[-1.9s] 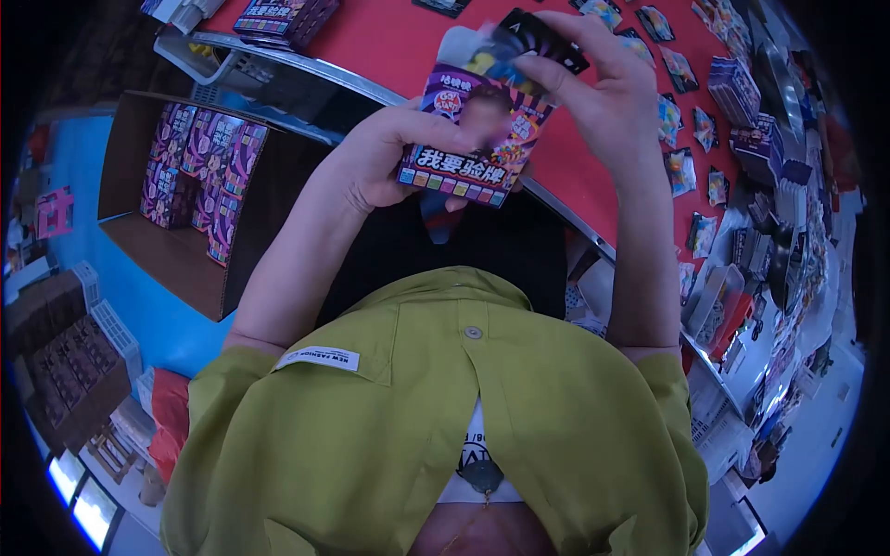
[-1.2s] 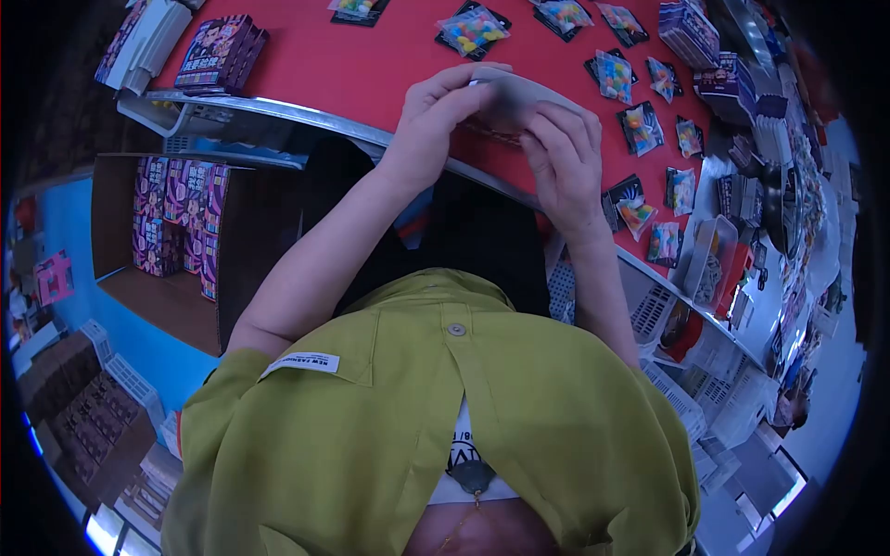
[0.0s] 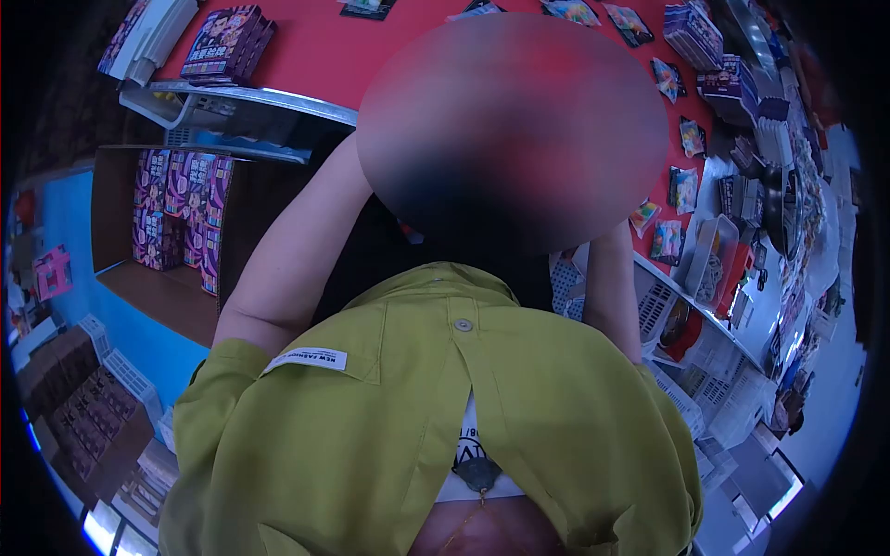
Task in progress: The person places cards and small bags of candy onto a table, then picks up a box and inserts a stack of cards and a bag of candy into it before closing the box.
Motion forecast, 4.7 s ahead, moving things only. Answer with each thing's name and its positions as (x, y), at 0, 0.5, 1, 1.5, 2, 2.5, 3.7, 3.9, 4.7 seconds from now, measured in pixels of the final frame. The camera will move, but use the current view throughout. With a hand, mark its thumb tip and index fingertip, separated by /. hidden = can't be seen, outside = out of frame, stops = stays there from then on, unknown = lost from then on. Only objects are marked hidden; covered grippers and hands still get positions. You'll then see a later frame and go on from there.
purple printed candy box: hidden hidden hidden (240, 36) (240, 34) (214, 35) stops
purple printed candy box: hidden hidden hidden hidden (707, 28) (713, 27) (525, 156) (532, 137) (522, 135)
left hand: (516, 112)/(529, 92) (508, 121)/(519, 96) (360, 32)/outside (247, 39)/(236, 1) (240, 44)/outside outside (470, 89)/(479, 94) (491, 94)/(514, 78) (491, 124)/(528, 107)
right hand: (548, 129)/(552, 108) (546, 133)/(549, 114) (510, 64)/(502, 47) (661, 68)/(670, 58) (695, 51)/(694, 51) (695, 46)/(696, 41) (532, 169)/(556, 142) (532, 145)/(553, 116) (554, 153)/(561, 127)

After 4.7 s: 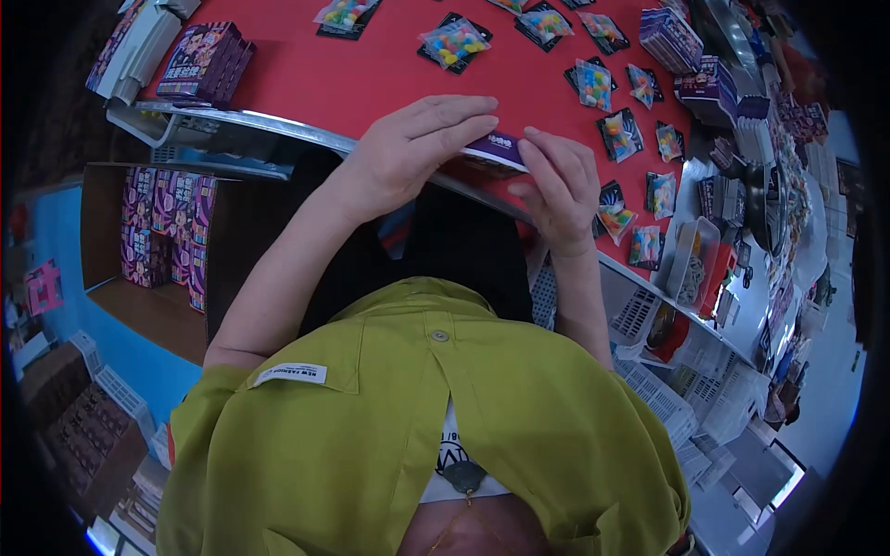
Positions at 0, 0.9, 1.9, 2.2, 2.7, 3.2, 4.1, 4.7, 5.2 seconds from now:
purple printed candy box: (489, 153) (470, 162) (393, 62) (395, 81) (436, 97) (481, 121) (471, 140) stops
black cards with candy bag: (455, 42) (455, 42) (458, 44) (483, 19) (467, 28) hidden hidden hidden hidden
left hand: (459, 143)/(495, 125) (449, 169)/(468, 139) (401, 61)/(408, 53) (398, 80)/(413, 71) (425, 123)/(456, 89) (464, 114)/(471, 79) (458, 132)/(479, 102) (466, 130)/(477, 111) (469, 175)/(475, 118)
right hand: (522, 168)/(528, 143) (495, 179)/(495, 157) (455, 35)/(479, 24) (486, 16)/(492, 7) (477, 40)/(470, 16) (499, 119)/(511, 77) (504, 153)/(505, 124) (505, 144)/(503, 124) (497, 152)/(497, 128)

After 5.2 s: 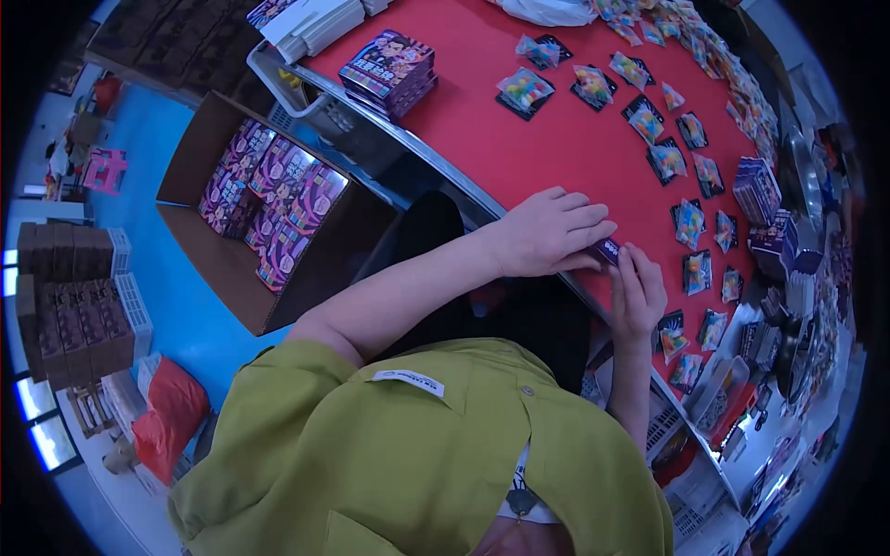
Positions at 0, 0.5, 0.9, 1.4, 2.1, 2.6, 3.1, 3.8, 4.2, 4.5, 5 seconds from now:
purple printed candy box: (601, 252) (504, 149) (455, 117) (457, 119) (444, 115) stops
purple printed candy box: hidden hidden (771, 188) (768, 187) (588, 247) (573, 285) (552, 285) (548, 256) (564, 247) (597, 235) (594, 248)
left hand: (591, 275)/(612, 233) (508, 159)/(519, 126) (469, 131)/(481, 97) (488, 131)/(501, 86) (608, 263)/(616, 237) (602, 303)/(608, 270) (588, 287)/(599, 274) (582, 265)/(602, 246) (584, 262)/(601, 245) (601, 245)/(608, 221) (591, 224)/(580, 185)
right hand: (615, 264)/(623, 246) (594, 189)/(599, 172) (753, 212)/(765, 201) (757, 205)/(754, 206) (620, 216)/(628, 192) (617, 216)/(622, 204) (596, 238)/(603, 204) (587, 256)/(601, 212) (600, 232)/(613, 190) (640, 204)/(681, 179) (627, 240)/(619, 225)

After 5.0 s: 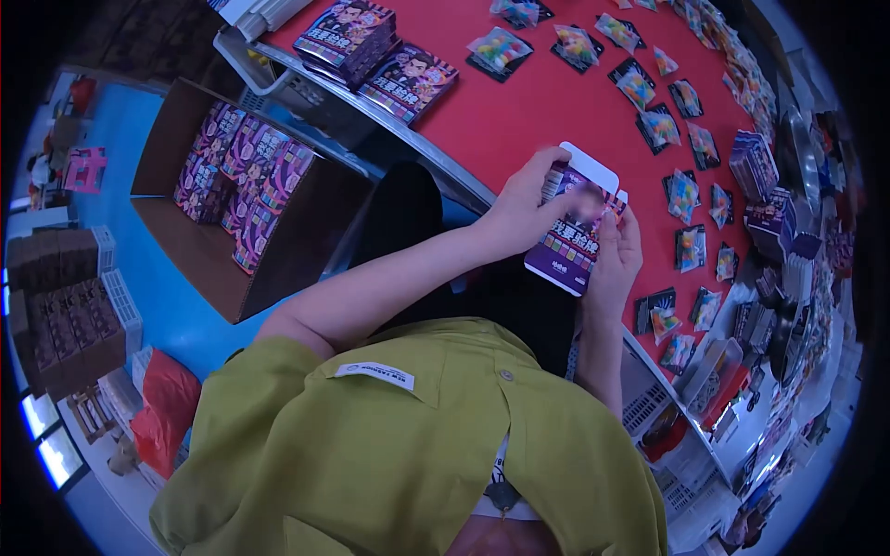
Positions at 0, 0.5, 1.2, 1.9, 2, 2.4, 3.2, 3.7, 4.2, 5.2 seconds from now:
purple printed candy box: (577, 222) (558, 256) (601, 226) (602, 225) (602, 225) (599, 234) (610, 269) (609, 270) (608, 275) (621, 292)
black cards with candy bag: (658, 316) (658, 316) (658, 316) (658, 316) (658, 316) (658, 316) (658, 316) (659, 310) (652, 309) (665, 253)
left hand: (574, 195)/(561, 152) (561, 201)/(553, 197) (572, 196)/(587, 196) (582, 220)/(596, 198) (583, 215)/(597, 197) (588, 217)/(590, 211) (583, 196)/(612, 226) (608, 249)/(616, 238) (611, 264)/(616, 244) (627, 291)/(631, 279)
right hand: (615, 213)/(606, 196) (604, 241)/(610, 218) (605, 244)/(622, 214) (602, 244)/(612, 221) (604, 242)/(617, 219) (605, 247)/(614, 226) (607, 314)/(624, 295) (644, 313)/(657, 297) (652, 310)/(682, 300) (666, 255)/(678, 233)

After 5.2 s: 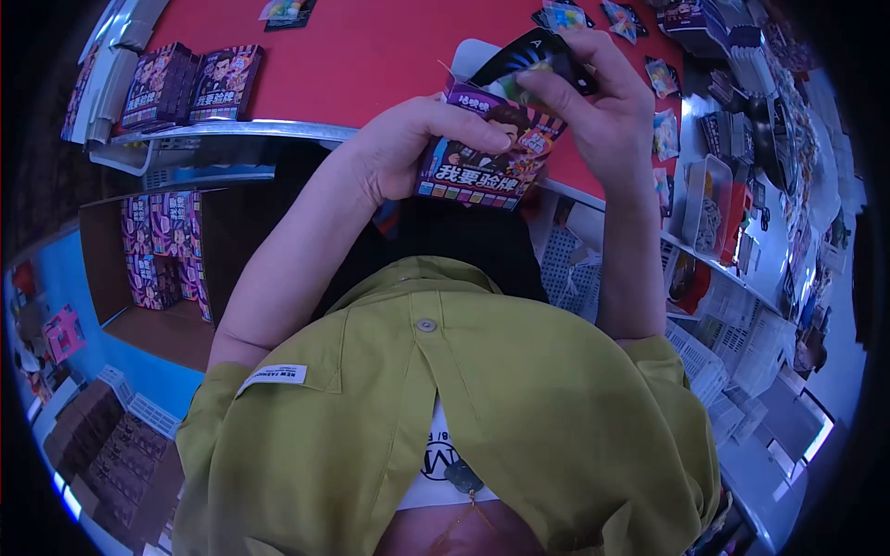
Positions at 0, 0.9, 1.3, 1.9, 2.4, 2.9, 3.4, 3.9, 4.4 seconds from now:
purple printed candy box: (489, 146) (467, 99) (480, 98) (470, 105) (466, 102) (194, 94) (200, 94) (215, 85) (215, 85)
purple printed candy box: hidden hidden hidden hidden hidden hidden outside outside (426, 84)
left hand: (505, 142)/(524, 129) (444, 75)/(467, 68) (451, 65)/(469, 53) (458, 111)/(463, 86) (451, 112)/(464, 72) (244, 63)/(227, 25) (249, 52)/(242, 20) (299, 16)/outside (446, 60)/(471, 40)
right hand: (540, 76)/(544, 45) (466, 112)/(496, 86) (545, 95)/(533, 51) (501, 113)/(501, 92) (500, 111)/(493, 88) (250, 40)/(250, 37) outside outside (454, 95)/(440, 37)

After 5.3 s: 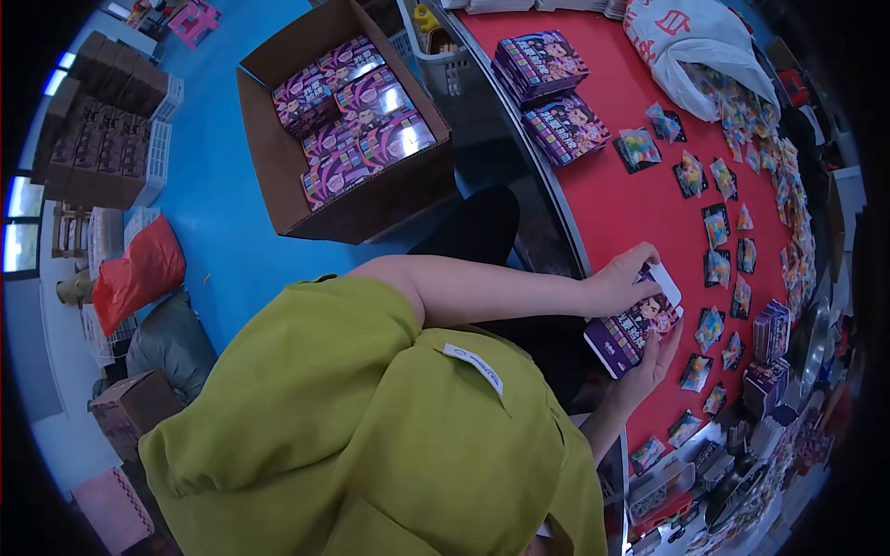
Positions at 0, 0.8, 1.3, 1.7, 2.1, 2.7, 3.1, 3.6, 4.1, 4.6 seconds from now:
purple printed candy box: (634, 321) (635, 341) (662, 334) (657, 337) (655, 334) (655, 331) (676, 350) (668, 328) (659, 328) (650, 329)
black cards with candy bag: (695, 373) (695, 373) (695, 373) (695, 373) (695, 373) (695, 373) (695, 373) (698, 365) (648, 356) (649, 356)
left hand: (657, 291)/(655, 262) (662, 310)/(669, 307) (658, 302)/(675, 317) (653, 334)/(678, 317) (655, 328)/(669, 313) (660, 327)/(672, 325) (677, 297)/(655, 256) (674, 340)/(683, 330) (655, 353)/(662, 334) (646, 354)/(648, 338)
right hand: (661, 335)/(675, 316) (629, 365)/(651, 352) (674, 360)/(676, 338) (651, 360)/(667, 351) (656, 356)/(668, 352) (649, 356)/(664, 351) (662, 373)/(678, 376) (692, 361)/(711, 369) (630, 359)/(669, 343) (645, 367)/(653, 360)

